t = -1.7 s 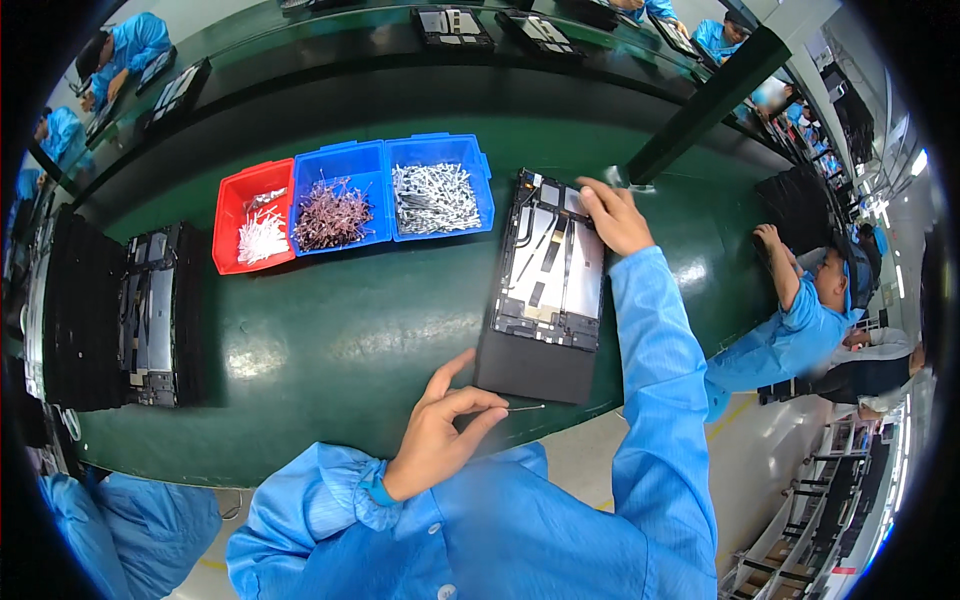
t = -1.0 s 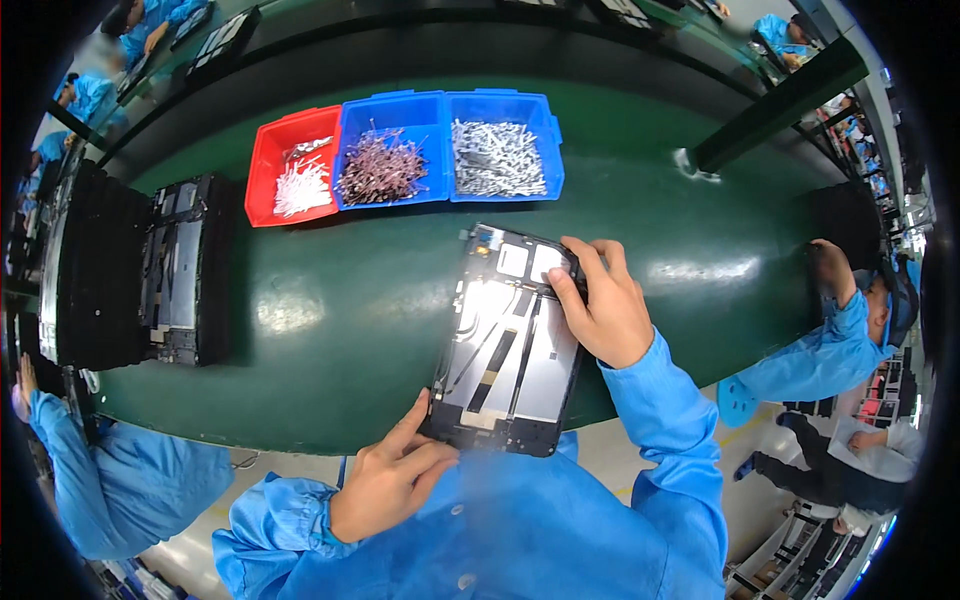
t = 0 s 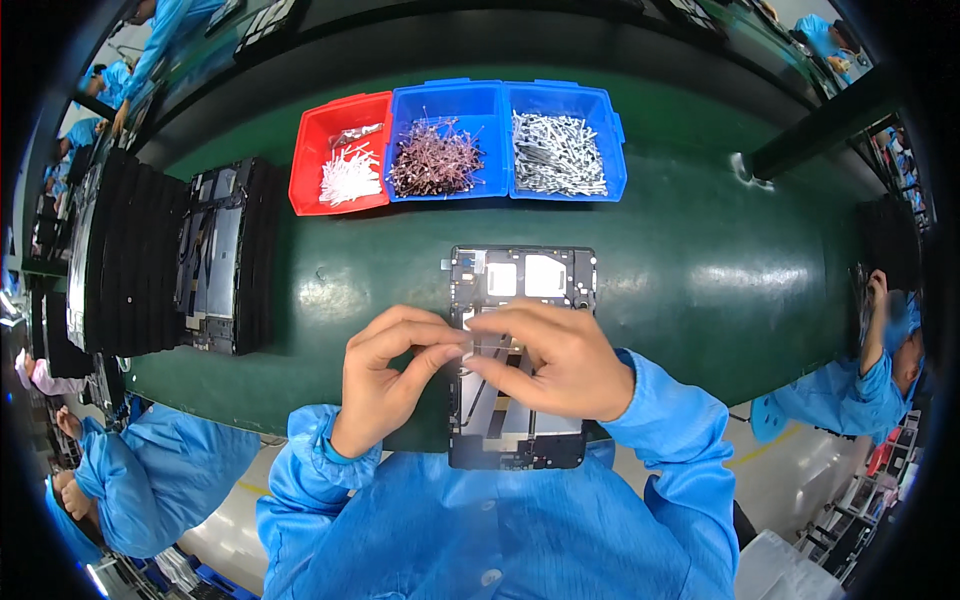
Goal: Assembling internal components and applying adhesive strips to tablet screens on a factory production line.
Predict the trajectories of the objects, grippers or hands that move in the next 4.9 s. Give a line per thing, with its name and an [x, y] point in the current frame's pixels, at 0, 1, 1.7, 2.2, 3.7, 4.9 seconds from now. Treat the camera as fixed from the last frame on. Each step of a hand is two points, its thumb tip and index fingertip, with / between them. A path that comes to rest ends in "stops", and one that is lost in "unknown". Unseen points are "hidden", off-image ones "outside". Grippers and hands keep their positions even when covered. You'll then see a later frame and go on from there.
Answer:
thin dark cable strip: [468, 348] [481, 326] [463, 318] [462, 319] [475, 311] hidden
left hand: [457, 350]/[460, 339] [460, 350]/[445, 305] [446, 313]/[443, 309] [450, 315]/[444, 312] [461, 312]/[452, 304] [464, 297]/[461, 289]
right hand: [486, 349]/[484, 318] [498, 328]/[497, 318] [482, 324]/[483, 316] [483, 327]/[483, 317] [500, 320]/[509, 316] [548, 152]/[548, 148]

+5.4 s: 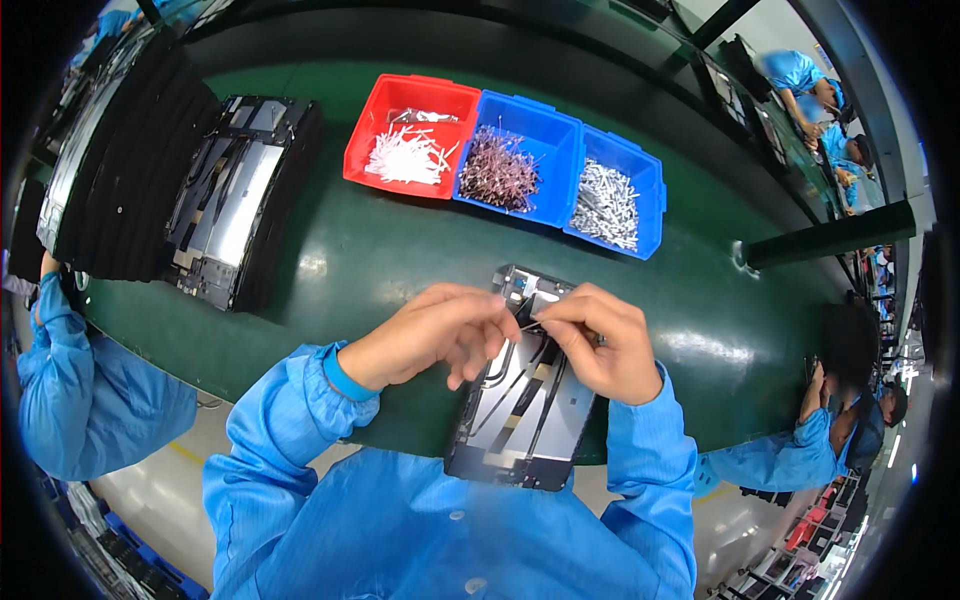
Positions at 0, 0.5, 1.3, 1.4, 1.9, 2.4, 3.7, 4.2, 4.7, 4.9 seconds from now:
open tablet assembly on black foam pad: [528, 379] [528, 379] [528, 379] [528, 379] [528, 379] [529, 390] [467, 299] [451, 286] stops
small white dotted adhesive strip: [531, 324] [528, 313] [509, 335] [521, 333] [578, 314] hidden [569, 436] stops
white backing paper strip: hidden hidden [497, 306] [447, 216] hidden hidden hidden hidden hidden hidden
left hand: [500, 305]/[505, 329] [515, 330]/[514, 334] [478, 284]/[478, 291] [424, 216]/[427, 220] [422, 291]/[418, 263] [492, 391]/[479, 357] [473, 359]/[480, 339] [474, 370]/[452, 302] stops
right hand: [558, 311]/[554, 304] [533, 327]/[531, 317] [525, 343]/[528, 337] [533, 337]/[537, 332] [579, 321]/[583, 320] [571, 371]/[577, 372] [581, 433]/[584, 431] [577, 426]/[581, 422] [575, 428]/[579, 424] unknown

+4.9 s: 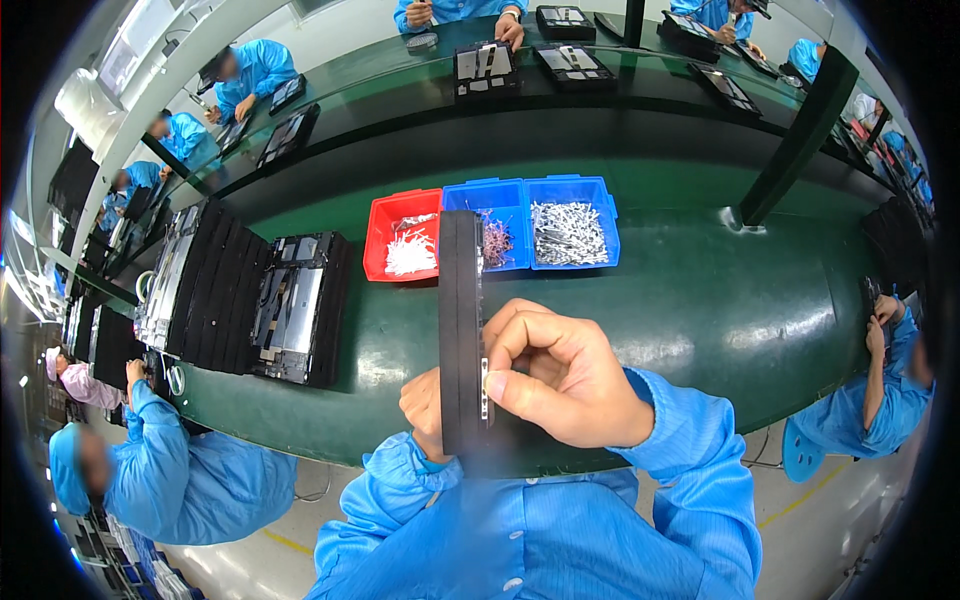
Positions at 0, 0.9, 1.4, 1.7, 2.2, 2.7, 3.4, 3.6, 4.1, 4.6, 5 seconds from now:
open tablet assembly on black foam pad: [462, 336] [468, 342] [470, 340] [480, 339] [485, 337] [485, 335] [478, 333] [435, 320] [519, 405] [496, 417] [498, 418]
small white dotted adhesive strip: [486, 390] [488, 392] [490, 390] [503, 391] [509, 382] [510, 379] [492, 374] hidden hidden hidden hidden
left hand: [500, 396]/[469, 347] [485, 385]/[471, 350] [493, 394]/[467, 360] [486, 385]/[477, 377] [488, 377]/[465, 329] [486, 375]/[466, 330] [485, 382]/[469, 340] [461, 385]/[446, 367] [506, 388]/[492, 343] [499, 365]/[512, 353] [498, 369]/[516, 355]

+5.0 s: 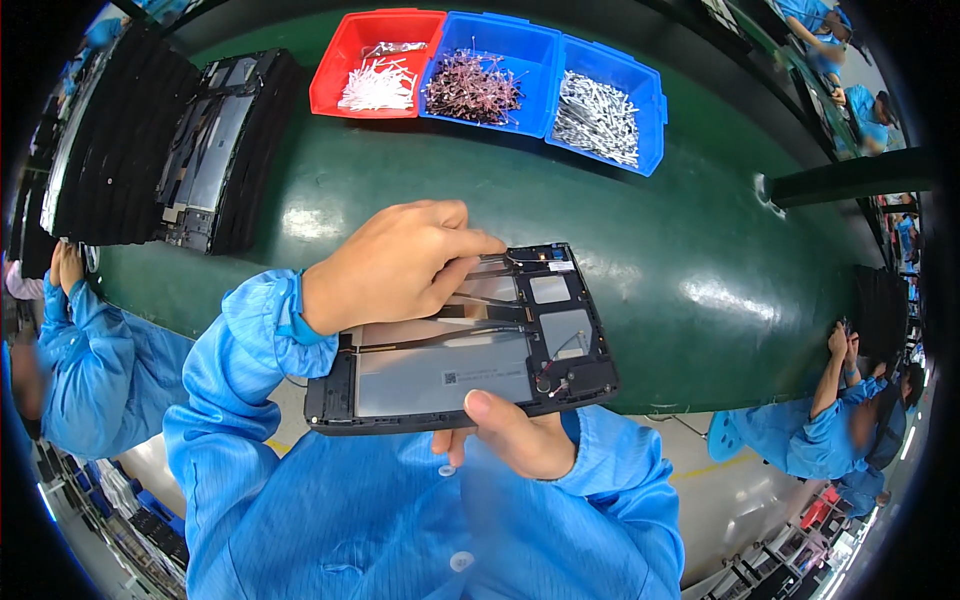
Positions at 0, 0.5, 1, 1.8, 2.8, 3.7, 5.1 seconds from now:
open tablet assembly on black foam pad: [462, 339] [447, 343] [549, 292] [555, 287] [569, 215] [207, 145] [214, 122]
left hand: [466, 260]/[495, 247] [465, 260]/[496, 238] [426, 387]/[436, 287] [485, 213]/[483, 225] [483, 350]/[473, 262] [147, 241]/[158, 221] [365, 208]/[365, 201]
right hand: [476, 392]/[434, 391] [472, 393]/[438, 384] [597, 327]/[596, 291] [617, 309]/[611, 277] [692, 293]/[670, 260] [557, 284]/[549, 273] [540, 230]/[540, 238]

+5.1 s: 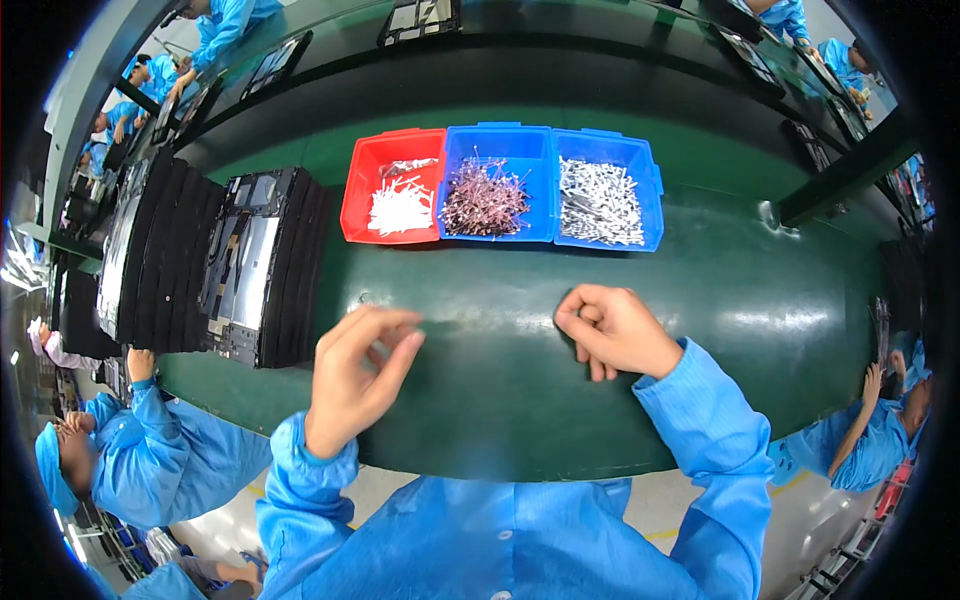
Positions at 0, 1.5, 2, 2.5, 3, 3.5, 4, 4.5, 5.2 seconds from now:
thin dark cable strip: hidden [445, 207] [419, 207] [393, 220] [531, 316] [540, 334] [538, 337] [543, 342] [527, 322]
left hand: [404, 331]/[404, 325] [443, 211]/[442, 202] [418, 211]/[413, 209] [398, 223]/[398, 220] [516, 316]/[524, 317] [526, 338]/[538, 324] [527, 342]/[534, 328] [529, 351]/[534, 339] [506, 324]/[505, 312]
right hand: [564, 321]/[565, 326] [560, 313]/[561, 311] [557, 313]/[560, 311] [559, 314]/[559, 316] [542, 329]/[544, 316] [553, 344]/[551, 334] [550, 348]/[550, 339] [546, 349]/[557, 345] [562, 338]/[573, 319]

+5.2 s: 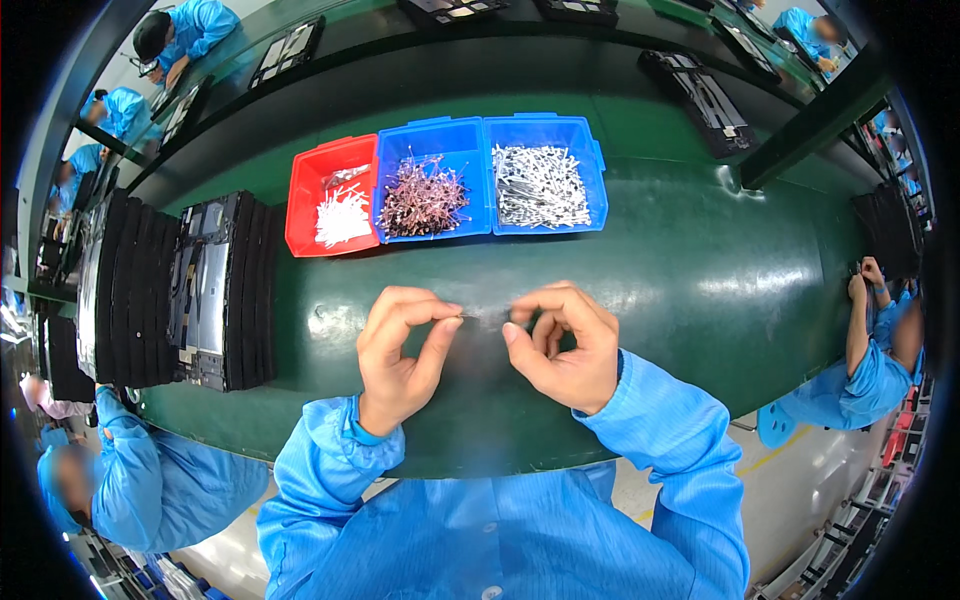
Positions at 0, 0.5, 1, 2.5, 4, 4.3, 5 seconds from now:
thin dark cable strip: [474, 316] [482, 325] [486, 322] [510, 319] [503, 401] [495, 393] [482, 356]
open tablet assembly on black foam pad: [699, 102] [699, 102] [699, 102] [651, 95] [533, 388] stops
left hand: [454, 320]/[450, 309] [469, 327]/[466, 318] [456, 320]/[454, 310] [489, 325]/[485, 322] [489, 405]/[485, 395] [458, 390]/[456, 381] [448, 374]/[440, 333]
right hand: [513, 328]/[521, 308] [492, 337]/[494, 325] [497, 338]/[500, 318] [697, 159]/[696, 163] [590, 384]/[614, 342] [506, 405]/[502, 366] [495, 359]/[493, 350]

